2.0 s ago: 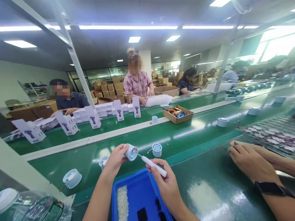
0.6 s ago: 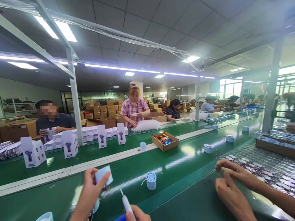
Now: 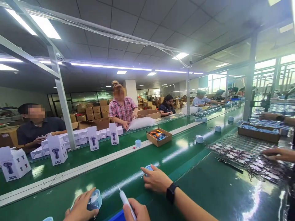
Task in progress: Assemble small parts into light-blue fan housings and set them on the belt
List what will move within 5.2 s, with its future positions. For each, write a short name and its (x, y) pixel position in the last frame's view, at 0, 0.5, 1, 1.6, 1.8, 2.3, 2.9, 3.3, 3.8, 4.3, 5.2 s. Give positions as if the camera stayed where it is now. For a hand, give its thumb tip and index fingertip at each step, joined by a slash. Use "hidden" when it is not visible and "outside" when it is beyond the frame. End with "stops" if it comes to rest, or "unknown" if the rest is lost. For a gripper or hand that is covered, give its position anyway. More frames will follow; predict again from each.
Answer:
light-blue round fan housing: (94, 200) (95, 190) outside outside outside outside (76, 201) (90, 179) (109, 192) (112, 193) (110, 178)
white pen-shaped tool: (127, 203) (126, 205) outside outside outside outside outside outside (127, 208) (128, 207) (123, 208)
left hand: (92, 210)/(95, 190) (98, 190)/(95, 180) outside/(77, 209) outside/(77, 208) outside/(76, 209) outside/(77, 207) (79, 208)/(80, 189) (88, 176)/(88, 177) (107, 178)/(105, 186) (115, 179)/(110, 187) (116, 177)/(107, 175)
right hand: (145, 168)/(144, 175) (141, 181)/(138, 185) outside outside outside outside outside outside (126, 209)/(125, 203) (128, 207)/(127, 200) (123, 209)/outside

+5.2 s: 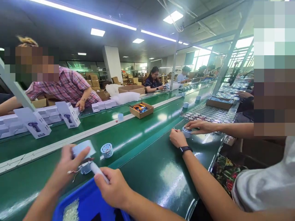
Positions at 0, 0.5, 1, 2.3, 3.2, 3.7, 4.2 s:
light-blue round fan housing: (83, 150) (92, 160) hidden (43, 162) (39, 165) (36, 166) (53, 163)
white pen-shaped tool: (99, 173) (106, 165) (102, 168) (100, 195) (99, 211) (100, 208) (89, 219)
left hand: (89, 149)/(79, 148) (92, 164)/(92, 161) unknown
right hand: (99, 173)/(102, 184) (105, 167)/(108, 177) (105, 171)/(101, 169) (93, 194)/(99, 200) (91, 203)/(103, 208) (92, 203)/(102, 210) (83, 214)/(93, 219)

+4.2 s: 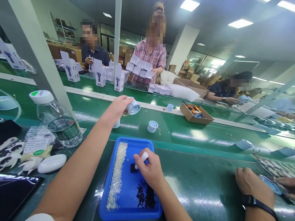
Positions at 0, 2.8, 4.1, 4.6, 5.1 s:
light-blue round fan housing: (133, 107) (132, 121) (131, 104) (126, 102) (123, 102)
white pen-shaped tool: (142, 160) (153, 133) hidden hidden (144, 146)
left hand: (134, 100)/(132, 102) (133, 126)/(135, 116) (135, 104)/(131, 96) (130, 105)/(127, 95) (126, 106)/(125, 96)
right hand: (139, 154)/(143, 162) (185, 121)/(182, 133) unknown

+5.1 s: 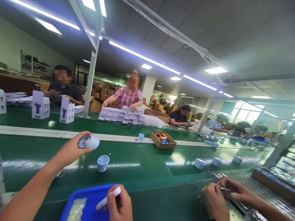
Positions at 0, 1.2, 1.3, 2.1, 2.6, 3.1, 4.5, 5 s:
light-blue round fan housing: (89, 143) (94, 146) (96, 145) (99, 146) (98, 142) (109, 151) (116, 165) (114, 153)
white pen-shaped tool: (108, 198) (105, 214) (107, 210) outside outside (114, 202) (118, 181) (117, 177)
left hand: (92, 147)/(93, 136) (96, 154)/(97, 139) (97, 154)/(98, 139) (102, 153)/(100, 140) (101, 142)/(95, 136) (107, 147)/(109, 147) (118, 150)/(115, 156) (121, 151)/(112, 152)
right hand: (112, 192)/(109, 196) (103, 208)/(104, 218) (103, 208)/(104, 218) (106, 215)/outside (104, 215)/outside (114, 197)/(113, 202) (179, 173)/(176, 169) (211, 178)/(200, 186)

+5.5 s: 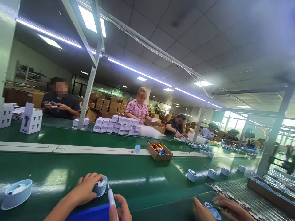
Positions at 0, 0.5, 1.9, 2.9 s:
light-blue round fan housing: (100, 185) (90, 159) (90, 162) (92, 162)
left hand: (90, 195)/(101, 183) (94, 152)/(92, 154) (94, 152)/(88, 156) (95, 154)/(90, 156)

